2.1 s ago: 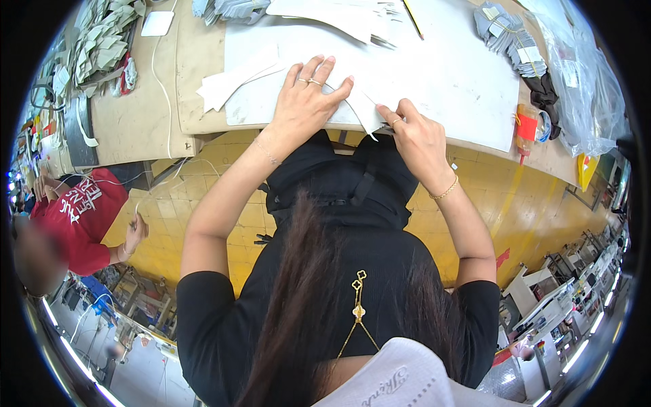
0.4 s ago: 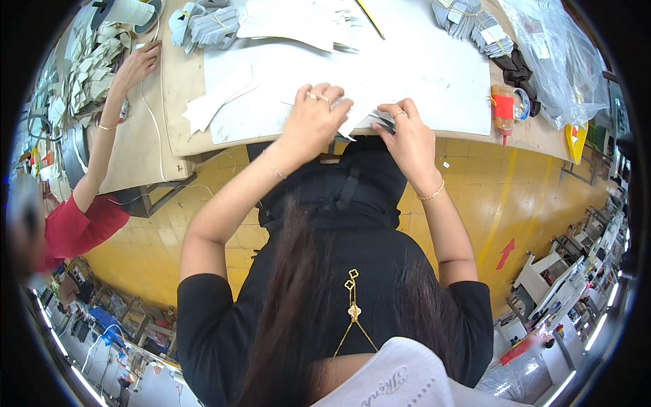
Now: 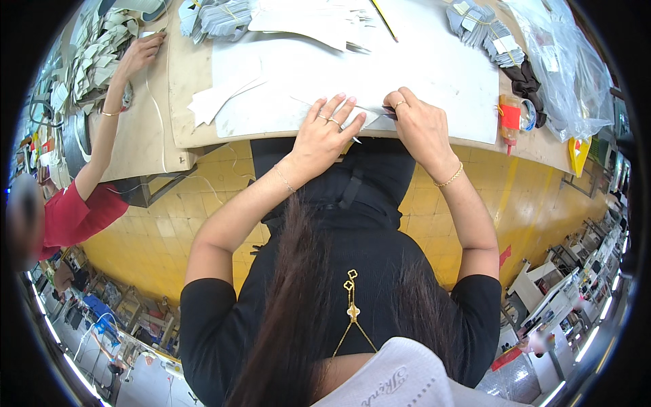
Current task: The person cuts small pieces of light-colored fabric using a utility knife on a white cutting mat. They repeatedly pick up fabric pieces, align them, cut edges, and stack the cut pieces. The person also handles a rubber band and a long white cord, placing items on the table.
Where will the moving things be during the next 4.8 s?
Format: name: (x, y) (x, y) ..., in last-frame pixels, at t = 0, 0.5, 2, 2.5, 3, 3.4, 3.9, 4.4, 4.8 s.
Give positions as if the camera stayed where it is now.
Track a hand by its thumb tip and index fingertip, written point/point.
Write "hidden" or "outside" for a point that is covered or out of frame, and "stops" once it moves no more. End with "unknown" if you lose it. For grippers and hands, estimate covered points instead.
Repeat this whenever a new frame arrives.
dark thread snips: (391, 114) hidden (417, 108) (374, 23) (383, 62) (417, 64) (428, 115) (243, 72) (241, 59)
curved white fabric piece: (341, 117) (343, 118) (316, 17) (303, 15) stops
curved white fabric piece: (221, 95) (221, 95) (221, 95) (221, 95) (221, 95) (223, 93) (232, 137) (229, 146) (216, 159)
curved white fabric piece: hidden hidden hidden hidden hidden hidden (214, 81) (210, 89) (208, 98)
thin white tape strip: hidden hidden hidden (382, 104) (376, 97) (400, 96) (418, 123) (281, 76) (211, 66)
left hand: (346, 131)/(362, 115) (353, 131)/(360, 110) (344, 18)/(348, 5) (371, 93)/(375, 94) (302, 84)/(297, 69) (249, 88)/(241, 82) (240, 145)/(236, 135) (236, 157)/(230, 148) (229, 156)/(228, 144)
right hand: (397, 112)/(391, 105) (397, 128)/(379, 114) (405, 113)/(412, 96) (343, 26)/(346, 3) (346, 67)/(352, 66) (384, 57)/(384, 50) (415, 65)/(406, 60) (231, 78)/(237, 75) (222, 70)/(232, 68)

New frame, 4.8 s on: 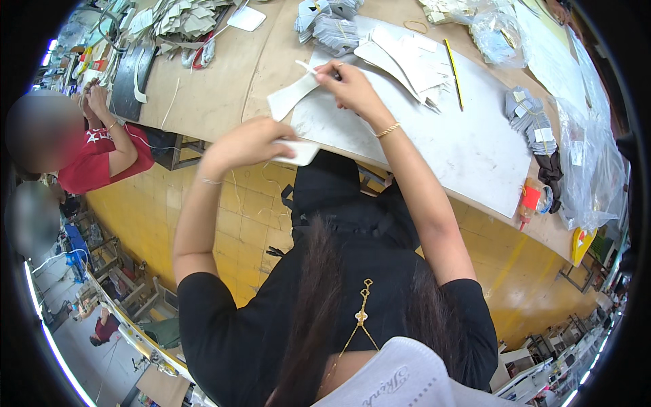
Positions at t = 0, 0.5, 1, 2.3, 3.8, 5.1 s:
dark thread snips: (335, 74) (569, 258) hidden hidden hidden hidden
curved white fabric piece: (285, 151) (377, 140) (376, 140) (384, 136) (415, 149) (412, 162)
curved white fabric piece: (292, 95) (322, 93) stops
thin white tape strip: (307, 68) (539, 243) (388, 135) (390, 132) hidden (434, 180)
left hand: (294, 153)/(295, 143) (389, 161)/(393, 143) (374, 144)/(379, 131) (372, 141)/(377, 118) (390, 166)/(404, 146) (410, 158)/(412, 151)
right hand: (317, 76)/(323, 79) (591, 221)/(597, 211) (393, 129)/(391, 123) (409, 153)/(403, 138) (440, 177)/(433, 164) (441, 174)/(433, 185)

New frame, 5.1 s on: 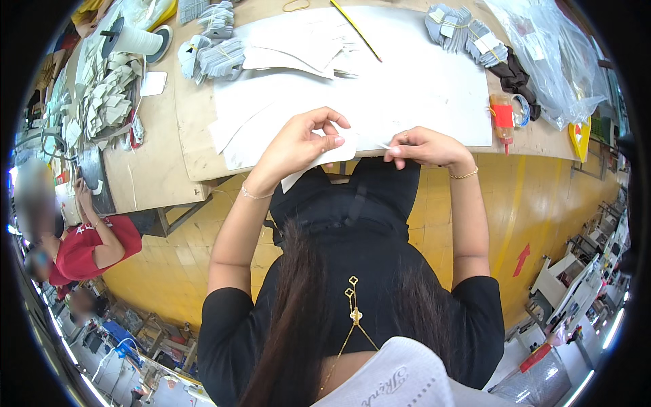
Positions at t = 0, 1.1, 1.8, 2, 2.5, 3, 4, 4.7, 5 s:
dark thread snips: hidden hidden (359, 93) (363, 96) hidden hidden hidden (388, 126) (387, 127)
curved white fabric piece: (323, 156) (347, 136) (348, 140) (348, 140) (349, 141) (347, 140) (350, 134) stops
thin white tape strip: (384, 147) (341, 93) (336, 96) (337, 99) (339, 100) (342, 97) hidden hidden hidden
left hand: (344, 139)/(346, 130) (330, 124)/(330, 110) (331, 129)/(330, 115) (331, 129)/(330, 115) (331, 129)/(329, 116) (331, 129)/(329, 113) (329, 122)/(333, 106) (329, 124)/(329, 110) (330, 126)/(331, 105)
right hand: (387, 138)/(387, 151) (362, 103)/(356, 92) (339, 100)/(341, 93) (349, 97)/(347, 90) (358, 103)/(348, 95) (348, 99)/(366, 101) (337, 93)/(345, 92) (357, 124)/(343, 113) (357, 126)/(343, 112)

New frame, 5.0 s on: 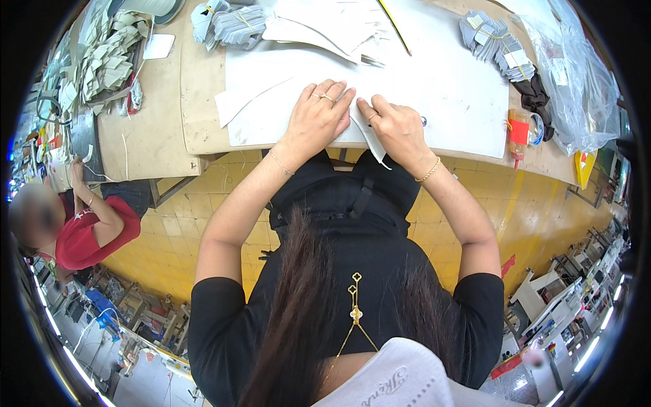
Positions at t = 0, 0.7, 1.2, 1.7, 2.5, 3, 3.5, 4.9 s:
dark thread snips: (405, 122) hidden hidden hidden (409, 147) (408, 148) (438, 134) (388, 121)
curved white fabric piece: (364, 124) (366, 123) (365, 121) (370, 122) (364, 122) (361, 121) (340, 48) (325, 27)
curved white fabric piece: (247, 92) (247, 92) (247, 92) (247, 92) (247, 92) (247, 92) (247, 92) (322, 116)
left hand: (345, 112)/(350, 91) (349, 125)/(362, 105) (348, 132)/(370, 118) (358, 129)/(370, 113) (355, 127)/(356, 125) (350, 125)/(351, 121) (340, 66)/(339, 56) (345, 114)/(344, 100)
right hand: (374, 116)/(361, 100) (406, 152)/(396, 139) (408, 150)/(397, 137) (411, 158)/(408, 137) (404, 152)/(407, 131) (401, 148)/(404, 128) (426, 129)/(428, 116) (353, 122)/(355, 116)

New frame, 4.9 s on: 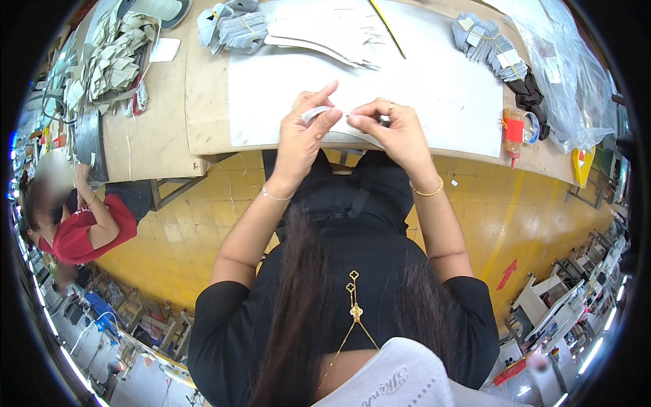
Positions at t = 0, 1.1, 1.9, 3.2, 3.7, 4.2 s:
curved white fabric piece: (319, 113) (330, 130) (334, 125) (342, 125) stops
thin white tape strip: (347, 115) (341, 117) (356, 121) hidden (379, 122) (379, 124)
left hand: (342, 113)/(341, 101) (331, 138)/(331, 122) (330, 131)/(333, 112) (337, 142)/(347, 112) (340, 145)/(348, 115) (348, 144)/(364, 118)
right hand: (351, 122)/(352, 116) (352, 118)/(355, 125) (371, 124)/(376, 131) (355, 115)/(363, 123) (392, 122)/(405, 129) (394, 128)/(400, 127)

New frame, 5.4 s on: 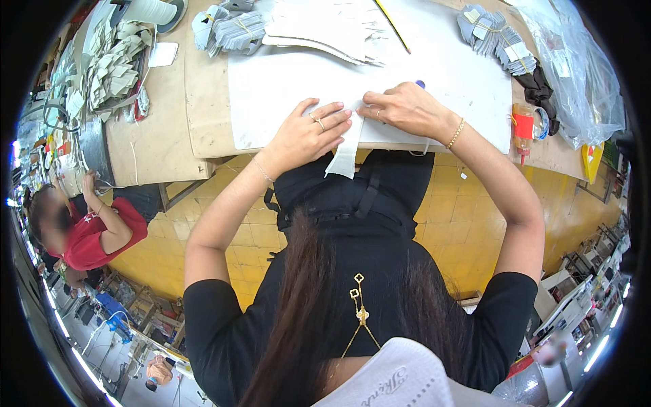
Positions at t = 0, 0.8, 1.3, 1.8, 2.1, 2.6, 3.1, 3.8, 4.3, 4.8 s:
dark thread snips: (412, 90) (394, 107) (395, 114) (395, 120) hidden hidden hidden (410, 142) (412, 128) (443, 112)
curved white fabric piece: (349, 137) (369, 123) (363, 123) (348, 120) (347, 118) (349, 116) (349, 118) (345, 125) (352, 112) (336, 40)
left hand: (339, 137)/(348, 121) (351, 115)/(343, 104) (351, 113)/(350, 96) (336, 108)/(340, 82) (334, 115)/(340, 88) (332, 124)/(350, 105) (336, 127)/(357, 110) (342, 120)/(342, 116) (336, 114)/(340, 112) (328, 46)/(329, 17)
right hand: (380, 110)/(366, 106) (381, 108)/(379, 97) (382, 126)/(367, 105) (359, 113)/(345, 95) (384, 136)/(367, 119) (393, 140)/(383, 126) (396, 144)/(385, 127) (407, 148)/(415, 129) (405, 127)/(409, 112) (435, 109)/(444, 96)

